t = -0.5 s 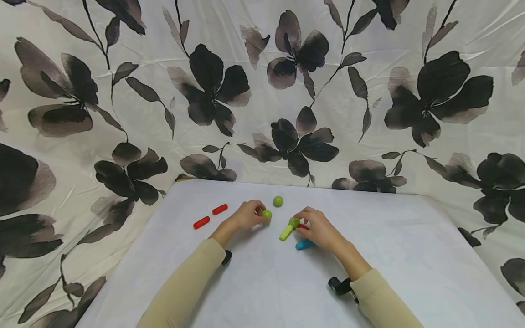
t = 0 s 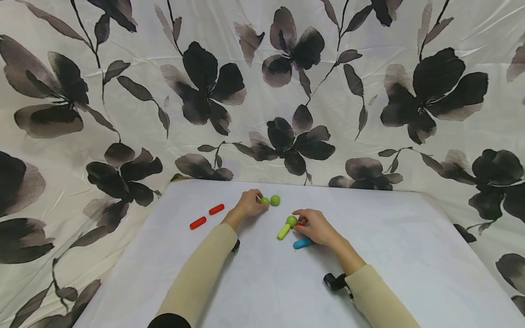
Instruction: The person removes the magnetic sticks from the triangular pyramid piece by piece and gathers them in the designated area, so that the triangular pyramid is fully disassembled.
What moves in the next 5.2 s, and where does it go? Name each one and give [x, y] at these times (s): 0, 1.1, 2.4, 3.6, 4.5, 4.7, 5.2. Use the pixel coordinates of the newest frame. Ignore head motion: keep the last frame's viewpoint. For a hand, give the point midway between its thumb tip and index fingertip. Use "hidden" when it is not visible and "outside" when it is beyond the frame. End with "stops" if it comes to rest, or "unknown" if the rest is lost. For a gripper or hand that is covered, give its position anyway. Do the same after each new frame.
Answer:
yellow-green magnetic stick: [284, 231] [283, 232] [286, 229] [238, 224] [219, 222] stops
left hand: [258, 202] [248, 204] [276, 233] [230, 227] [211, 225] [210, 226] [223, 223]
right hand: [285, 219] [282, 221] [283, 224] [282, 224] [283, 223] [287, 223] [294, 228]

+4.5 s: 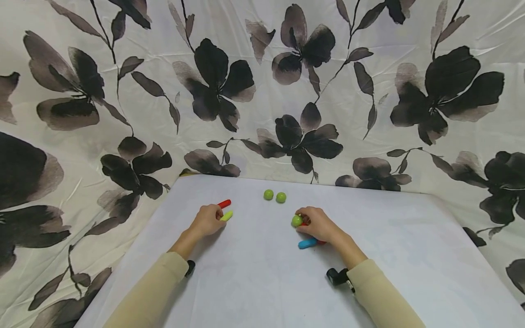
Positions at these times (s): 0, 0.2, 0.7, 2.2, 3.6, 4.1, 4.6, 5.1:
green magnetic ball: [297, 220] [297, 221] [297, 222] [289, 228] [287, 213] [293, 204] [295, 197] [295, 197]
red magnetic stick: [305, 223] [306, 226] [306, 227] [300, 232] [302, 231] [302, 231] [302, 231] [302, 235]
left hand: [217, 219] [217, 220] [229, 218] [281, 226] [280, 212] [284, 204] [284, 221] [287, 232]
right hand: [289, 220] [292, 220] [299, 226] [290, 233] [292, 233] [292, 233] [294, 233] [302, 232]

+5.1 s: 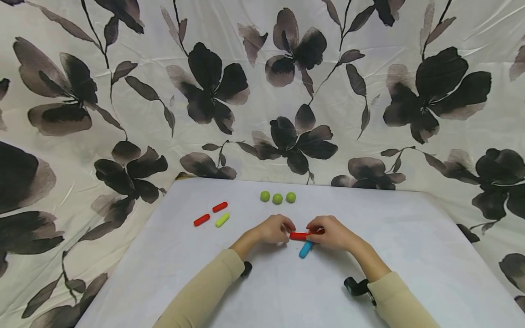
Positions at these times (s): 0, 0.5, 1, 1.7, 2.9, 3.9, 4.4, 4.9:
red magnetic stick: [299, 236] [299, 236] [298, 237] [297, 234] [229, 234] [191, 233] stops
blue magnetic stick: [305, 250] [305, 248] [304, 248] [303, 248] [300, 247] [300, 247] [299, 247] [297, 242]
red magnetic stick: [320, 231] [322, 233] [321, 235] [322, 237] [321, 239] [322, 240] [323, 242] [328, 251]
left hand: [284, 234] [288, 236] [288, 238] [286, 236] [219, 237] [184, 235] [198, 230] [254, 238]

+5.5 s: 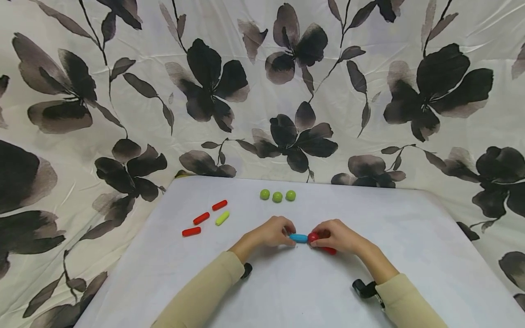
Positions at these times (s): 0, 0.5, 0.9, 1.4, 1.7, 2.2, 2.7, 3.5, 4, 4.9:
blue magnetic stick: [299, 238] [299, 238] [299, 237] [297, 236] [295, 236] [262, 227] [218, 213] [192, 211] stops
red magnetic stick: [328, 250] [328, 249] [328, 249] [328, 250] [328, 249] [328, 250] [328, 250] [327, 250] [323, 253] [313, 254]
left hand: [287, 238] [287, 238] [287, 238] [286, 237] [283, 238] [252, 230] [209, 216] [183, 214] [183, 216] [213, 223]

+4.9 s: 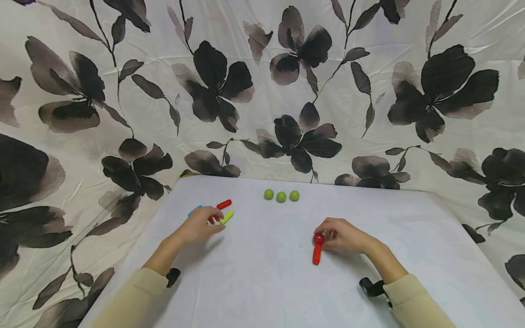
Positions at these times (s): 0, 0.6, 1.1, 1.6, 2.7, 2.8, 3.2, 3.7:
red magnetic ball: [318, 239] [319, 237] [319, 237] [318, 237] [318, 237] [317, 237] [318, 236] [316, 207]
red magnetic stick: [317, 254] [308, 245] [307, 240] [305, 239] [234, 227] [230, 231] [223, 236] [223, 235]
left hand: [217, 222] [274, 239] [294, 243] [293, 241] [227, 230] [221, 233] [214, 239] [213, 240]
right hand: [310, 240] [309, 238] [309, 238] [308, 239] [308, 238] [308, 239] [309, 239] [307, 208]

